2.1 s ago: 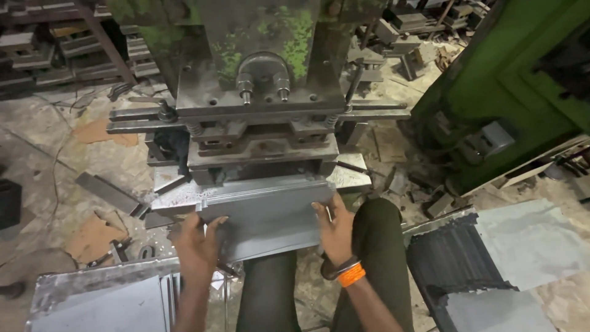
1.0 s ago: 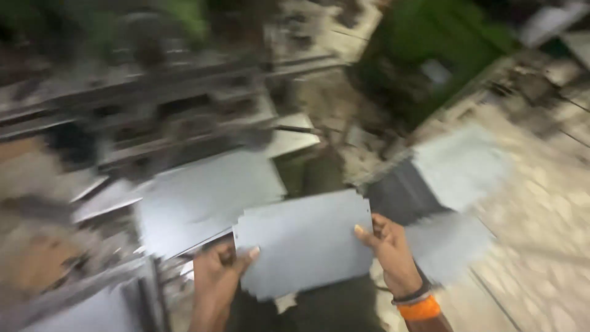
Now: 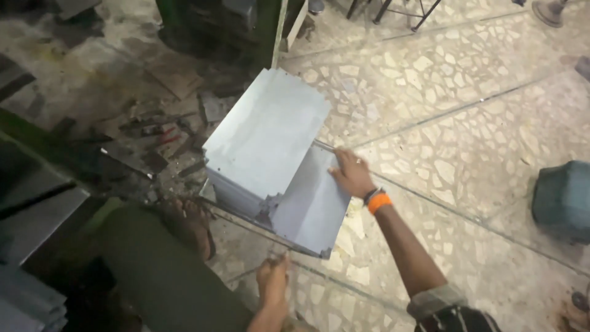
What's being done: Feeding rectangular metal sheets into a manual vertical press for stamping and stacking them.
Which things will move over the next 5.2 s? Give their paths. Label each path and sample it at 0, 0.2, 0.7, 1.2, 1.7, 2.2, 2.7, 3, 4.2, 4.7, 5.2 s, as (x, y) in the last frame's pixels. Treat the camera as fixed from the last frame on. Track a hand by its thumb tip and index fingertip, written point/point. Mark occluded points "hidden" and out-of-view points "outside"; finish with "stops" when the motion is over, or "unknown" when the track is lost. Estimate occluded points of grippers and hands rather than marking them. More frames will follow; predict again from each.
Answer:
bundle of notched metal sheets: (312, 205) (313, 206) (317, 206) (322, 198) (334, 200) stops
bundle of notched metal sheets: (28, 304) (28, 304) (28, 304) (28, 304) (28, 304) outside outside outside outside outside outside
left hand: (283, 257)/(284, 266) (310, 257)/(311, 248) (313, 243)/(318, 235) (328, 213)/(311, 218) (159, 242)/(149, 234) outside outside outside outside outside outside
right hand: (332, 169)/(334, 150) (332, 171)/(337, 153) (339, 172)/(344, 161) (336, 164)/(339, 147) (187, 239)/(186, 231) (104, 290)/(116, 253) (107, 275)/(126, 259) (98, 288)/(119, 262) (104, 288)/(117, 256) (88, 314)/(90, 284) (109, 295)/(88, 253)

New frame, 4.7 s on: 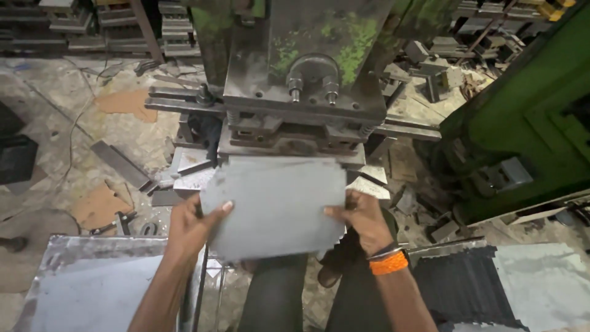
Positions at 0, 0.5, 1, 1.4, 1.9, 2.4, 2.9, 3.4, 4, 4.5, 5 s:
bundle of notched metal sheets: (275, 207) (287, 212) (288, 215) (286, 214) (377, 323) outside outside (433, 329) (433, 329) outside outside
bundle of notched metal sheets: hidden (309, 201) (309, 201) (309, 201) (309, 201) (309, 201) (309, 201) (309, 201) (309, 201) (309, 201) (302, 230)
left hand: (235, 208)/(223, 201) (244, 219)/(233, 195) (246, 218)/(223, 184) (235, 211)/(231, 202) (329, 306)/(320, 290) outside outside outside outside (443, 277)/(436, 273) (271, 207)/(265, 194)
right hand: (320, 214)/(332, 201) (330, 217)/(349, 187) (330, 213)/(348, 185) (328, 208)/(333, 202) outside/(428, 321) outside outside/(507, 330) (469, 329)/(490, 315) (467, 331)/(480, 324) (473, 315)/(467, 330) (341, 228)/(345, 217)

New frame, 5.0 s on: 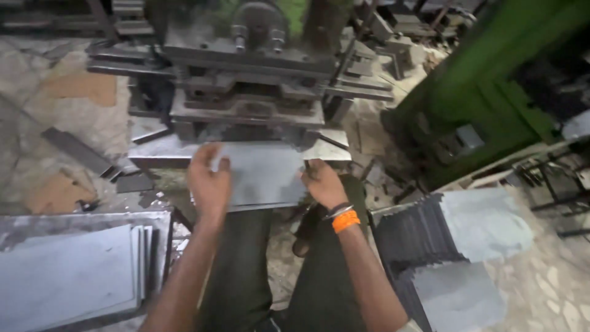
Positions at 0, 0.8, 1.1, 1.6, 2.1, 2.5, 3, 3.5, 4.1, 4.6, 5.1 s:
bundle of notched metal sheets: (258, 175) (247, 175) (244, 177) (221, 189) (215, 189) (222, 204) (249, 170) (249, 162) (252, 167) (268, 179) (391, 315)
left hand: (227, 159)/(219, 146) (203, 181)/(198, 188) (200, 183)/(193, 190) (175, 193)/(171, 205) (170, 194)/(162, 200) (174, 210)/(180, 226) (207, 177)/(203, 165) (213, 176)/(188, 152) (209, 174)/(194, 157) (227, 187)/(217, 187) (338, 297)/(328, 296)
right hand: (300, 177)/(304, 168) (292, 173)/(301, 168) (282, 179)/(295, 170) (268, 186)/(278, 176) (274, 191)/(279, 182) (282, 199)/(291, 190) (300, 162)/(309, 150) (292, 164)/(298, 147) (296, 159)/(302, 156) (313, 172)/(318, 167) (434, 328)/(429, 316)

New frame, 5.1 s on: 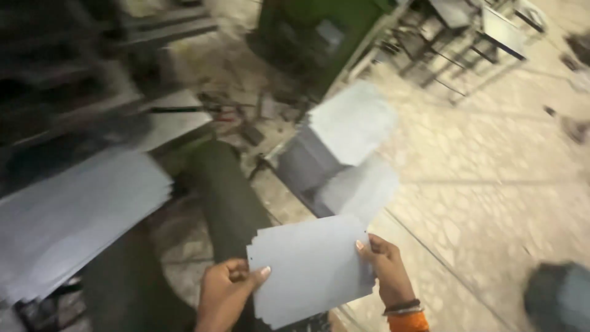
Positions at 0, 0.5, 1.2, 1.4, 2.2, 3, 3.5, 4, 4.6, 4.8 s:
bundle of notched metal sheets: (312, 269) (367, 214) (356, 203) (354, 200) (369, 191) (369, 191) (369, 191) (369, 191) (369, 191) hidden
bundle of notched metal sheets: (78, 221) (78, 221) (78, 221) (78, 221) (81, 231) (30, 208) (24, 187) (142, 197) (383, 226) (376, 197)
left hand: (263, 276)/(256, 278) (329, 248)/(328, 244) (348, 233)/(344, 230) (349, 223)/(349, 224) (35, 276)/(34, 284) (7, 249)/outside (9, 220)/outside (96, 234)/(93, 237) (332, 264)/(338, 267) (344, 241)/(343, 241)
right hand: (360, 248)/(355, 237) (397, 191)/(395, 180) (379, 192)/(382, 170) (380, 190)/(385, 170) (165, 174)/(173, 167) (143, 166)/(152, 160) (133, 155)/(133, 132) (232, 162)/(240, 149) (412, 202)/(419, 198) (396, 177)/(400, 170)

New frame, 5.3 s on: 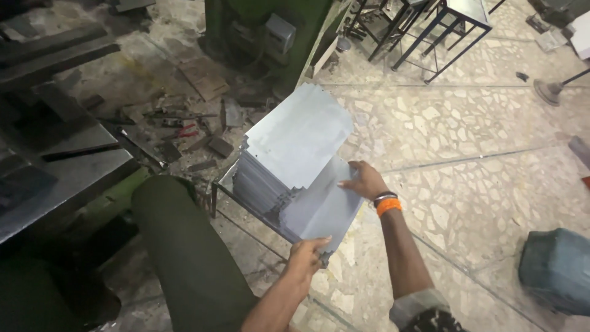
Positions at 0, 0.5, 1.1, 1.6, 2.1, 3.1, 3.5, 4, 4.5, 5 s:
left hand: (325, 242)/(330, 243) (303, 230)/(303, 223) (18, 278)/outside (42, 259)/outside (57, 255)/(34, 240) outside outside outside outside outside
right hand: (342, 187)/(351, 165) (344, 200)/(341, 194) (53, 235)/(69, 197) (55, 226)/(82, 211) (40, 242)/(67, 215) outside outside outside outside outside

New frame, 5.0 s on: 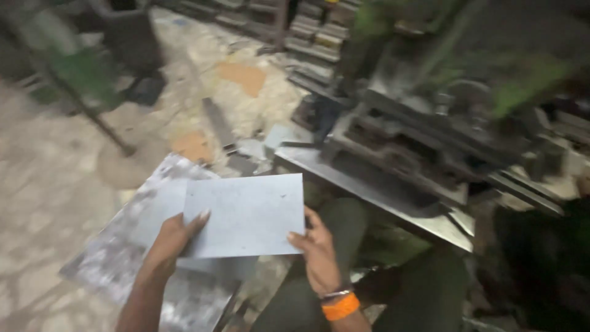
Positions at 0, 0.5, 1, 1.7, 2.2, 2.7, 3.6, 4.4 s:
rectangular gray metal sheet: (245, 216) (414, 188) (417, 150) (429, 149) (426, 147) (416, 151) (367, 214) (367, 214)
rectangular gray metal sheet: (166, 217) (166, 217) (166, 217) (166, 217) (166, 217) (166, 217) (166, 217) (204, 228)
left hand: (204, 217)/(201, 228) (373, 171)/(375, 168) (377, 235)/(382, 233) (373, 231)/(377, 227) (373, 229)/(376, 227) (365, 225)/(371, 223) (272, 193)/(265, 179) (236, 230)/(219, 208)
right hand: (290, 240)/(297, 208) (410, 220)/(409, 218) (419, 154)/(413, 153) (428, 156)/(414, 161) (427, 154)/(414, 161) (419, 160)/(416, 152) (319, 246)/(317, 239) (242, 269)/(250, 255)

